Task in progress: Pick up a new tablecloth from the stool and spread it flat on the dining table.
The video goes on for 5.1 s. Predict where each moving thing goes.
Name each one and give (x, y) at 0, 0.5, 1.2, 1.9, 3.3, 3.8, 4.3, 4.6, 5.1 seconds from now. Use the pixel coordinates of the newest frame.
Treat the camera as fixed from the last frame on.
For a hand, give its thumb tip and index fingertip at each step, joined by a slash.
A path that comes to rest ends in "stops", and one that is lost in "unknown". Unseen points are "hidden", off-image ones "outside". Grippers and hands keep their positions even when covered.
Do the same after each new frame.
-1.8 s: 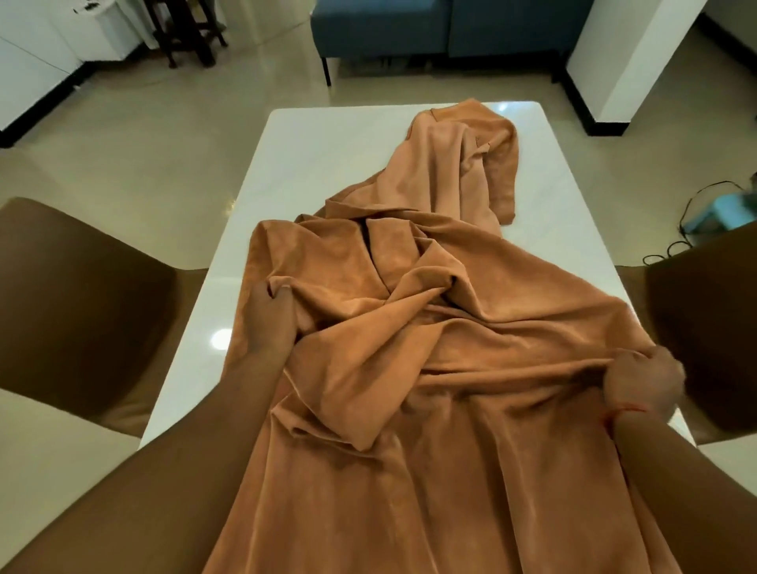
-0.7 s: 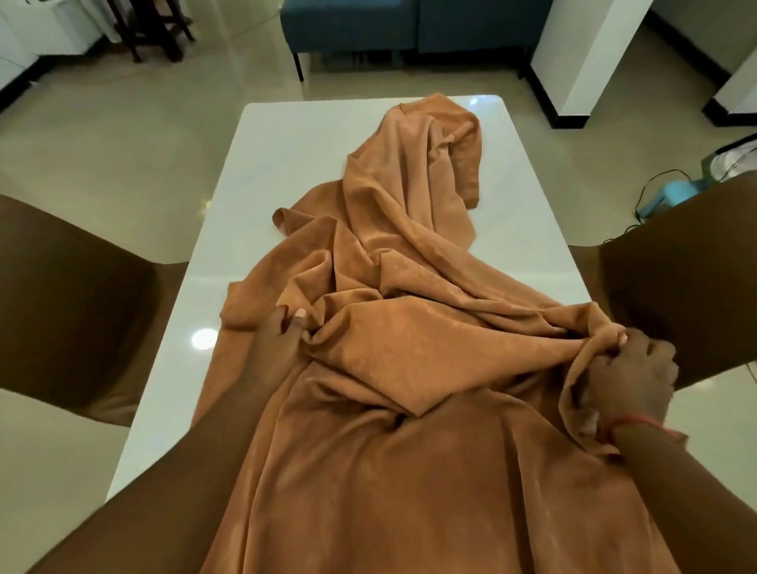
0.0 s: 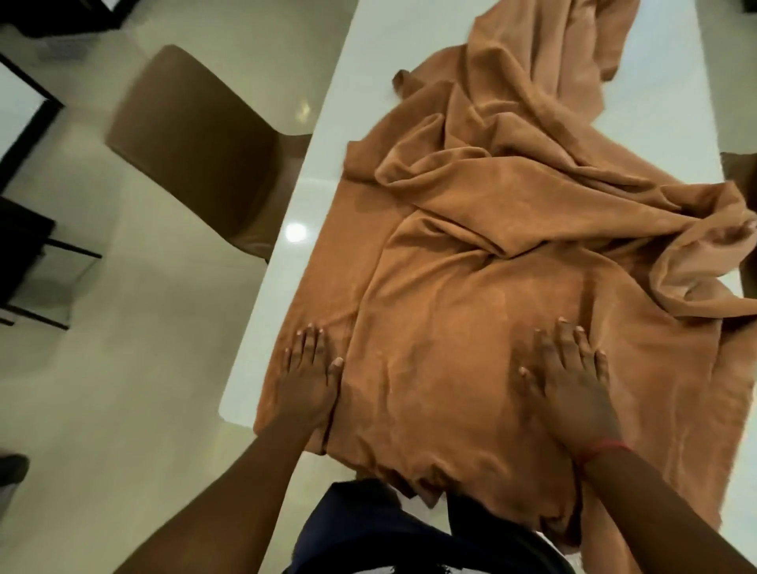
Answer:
orange tablecloth: (520, 225) (449, 260) (497, 294) (549, 330) (384, 281) (380, 245) (236, 206) stops
left hand: (335, 357)/(315, 329) (253, 378)/(242, 348) (398, 463)/(386, 407) (396, 492)/(399, 459) (245, 427)/(250, 388) (222, 391)/(226, 357) (82, 303)/(83, 275) outside (1, 123)/(4, 111)
right hand: (528, 370)/(544, 333) (471, 425)/(491, 389) (660, 536)/(689, 496) (674, 554)/(691, 506) (333, 435)/(351, 398) (276, 373)/(297, 353) (103, 291)/(122, 262) (17, 253)/(47, 225) (29, 123)/(57, 108)

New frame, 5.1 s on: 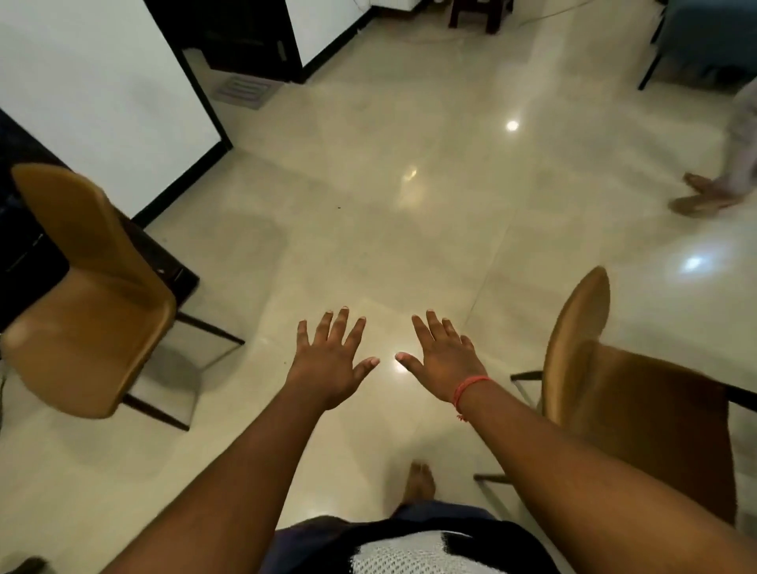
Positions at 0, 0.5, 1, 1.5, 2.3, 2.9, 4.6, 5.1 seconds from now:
left hand: (375, 354)/(359, 313) (431, 180)/(428, 162) (563, 120)/(567, 108) (746, 88)/(755, 83) outside outside outside outside
right hand: (399, 351)/(418, 315) (464, 188)/(489, 181) (589, 145)/(614, 152) outside outside outside outside outside

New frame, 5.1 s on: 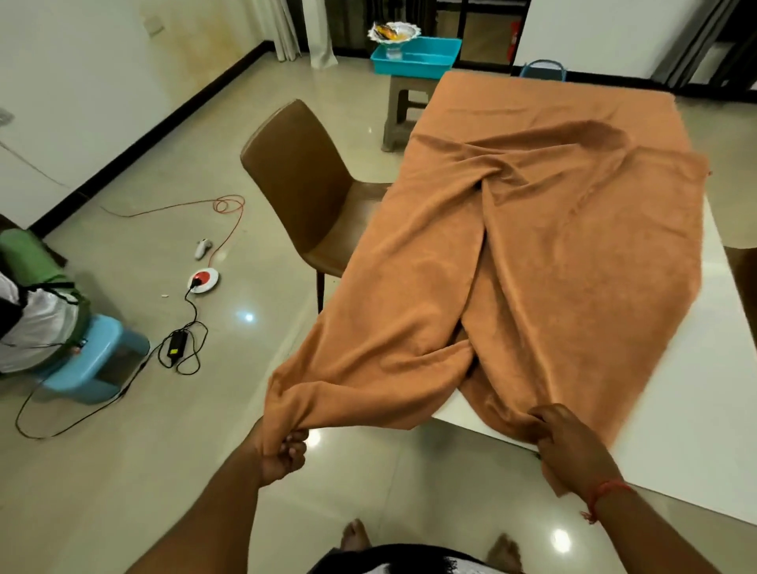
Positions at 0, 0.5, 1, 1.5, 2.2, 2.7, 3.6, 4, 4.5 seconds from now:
orange tablecloth: (509, 243) (475, 257) (527, 269) (660, 286) (691, 299) (614, 285) (750, 367) outside outside
left hand: (287, 375)/(304, 422) (249, 408)/(256, 422) (435, 430)/(438, 404) (631, 486)/(655, 476) (704, 539)/(692, 498) (483, 456)/(477, 421) (572, 514)/(566, 471) outside outside
right hand: (545, 440)/(527, 415) (536, 484)/(525, 457) (627, 503)/(609, 478) outside/(755, 520) outside (754, 526)/outside outside outside outside

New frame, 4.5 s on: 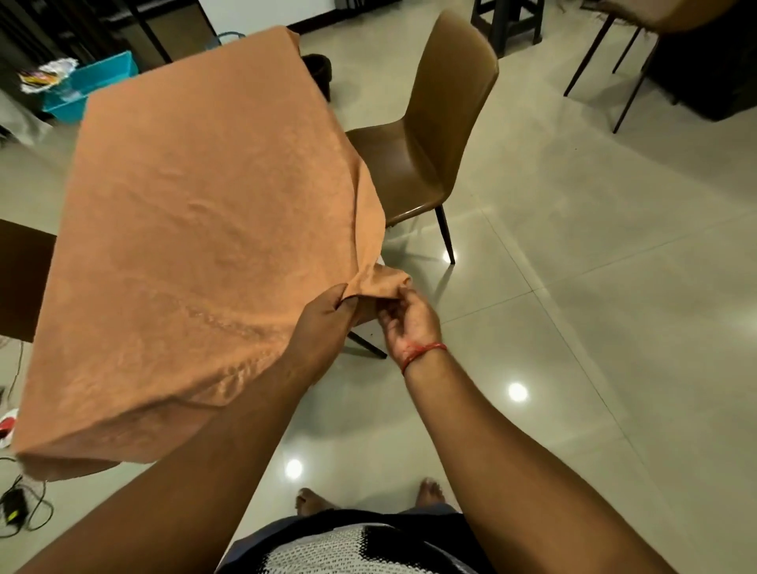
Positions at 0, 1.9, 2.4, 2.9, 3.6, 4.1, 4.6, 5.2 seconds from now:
orange tablecloth: (207, 231) hidden hidden (176, 298) (180, 307) (162, 300) (170, 291) (229, 301)

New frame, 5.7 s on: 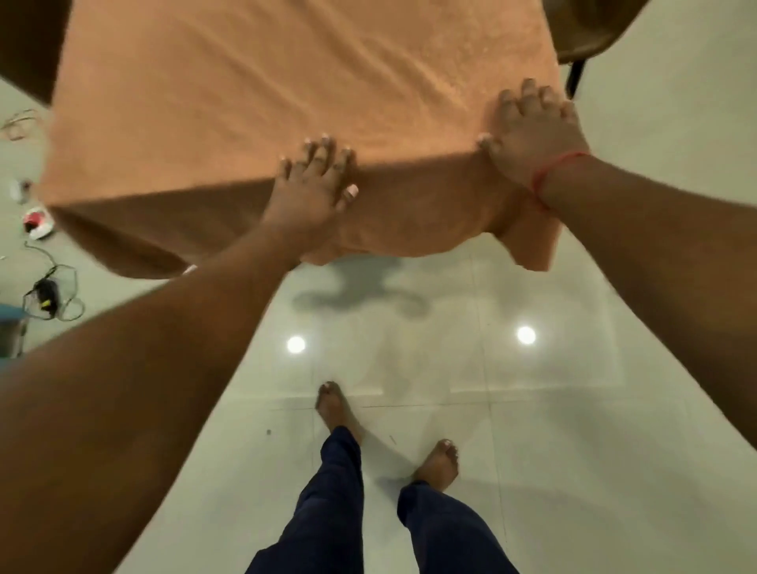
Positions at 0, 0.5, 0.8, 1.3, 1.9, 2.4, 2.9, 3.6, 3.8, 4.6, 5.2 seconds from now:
orange tablecloth: (307, 77) (255, 48) (220, 54) (230, 51) (288, 95) (343, 76) outside outside outside outside outside
left hand: (350, 191)/(344, 151) (126, 205)/(108, 173) (98, 207)/(83, 175) (90, 191)/(83, 166) (320, 177)/(317, 142) (407, 182)/(392, 137) (313, 215)/(293, 167) (76, 210)/(72, 174) (71, 228)/(64, 190) (63, 220)/(45, 188) (226, 151)/(214, 114)
right hand: (487, 135)/(510, 92) (312, 153)/(314, 113) (257, 167)/(262, 133) (345, 150)/(369, 116) (533, 163)/(525, 119) (573, 169)/(543, 117) (486, 176)/(473, 118) (109, 198)/(115, 163) (112, 214)/(109, 177) (127, 219)/(118, 183) (335, 153)/(353, 114)

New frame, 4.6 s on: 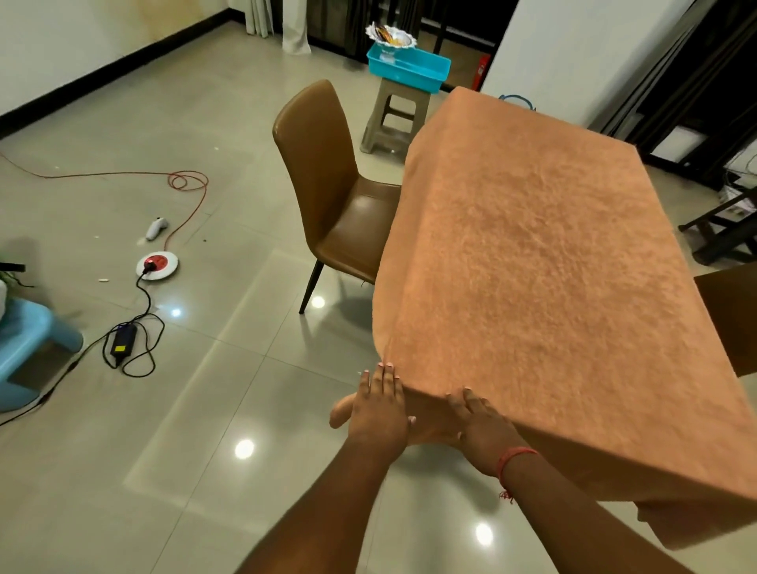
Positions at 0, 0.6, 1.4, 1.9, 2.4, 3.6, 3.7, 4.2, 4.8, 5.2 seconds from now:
orange tablecloth: (544, 260) (624, 281) (739, 310) outside outside (666, 288) (638, 284) (535, 244) (539, 227) (542, 222)
left hand: (412, 409)/(394, 368) (571, 422)/(552, 380) (729, 459)/(713, 419) outside/(741, 438) (734, 449)/(720, 416) (572, 433)/(546, 400) (524, 418)/(504, 385) (438, 384)/(426, 350) (419, 376)/(410, 347) (361, 328)/(355, 300)
right hand: (462, 430)/(450, 388) (648, 458)/(651, 427) (748, 451)/(743, 420) outside outside (648, 436)/(633, 400) (595, 425)/(586, 389) (451, 385)/(453, 354) (435, 367)/(435, 341) (386, 324)/(386, 303)

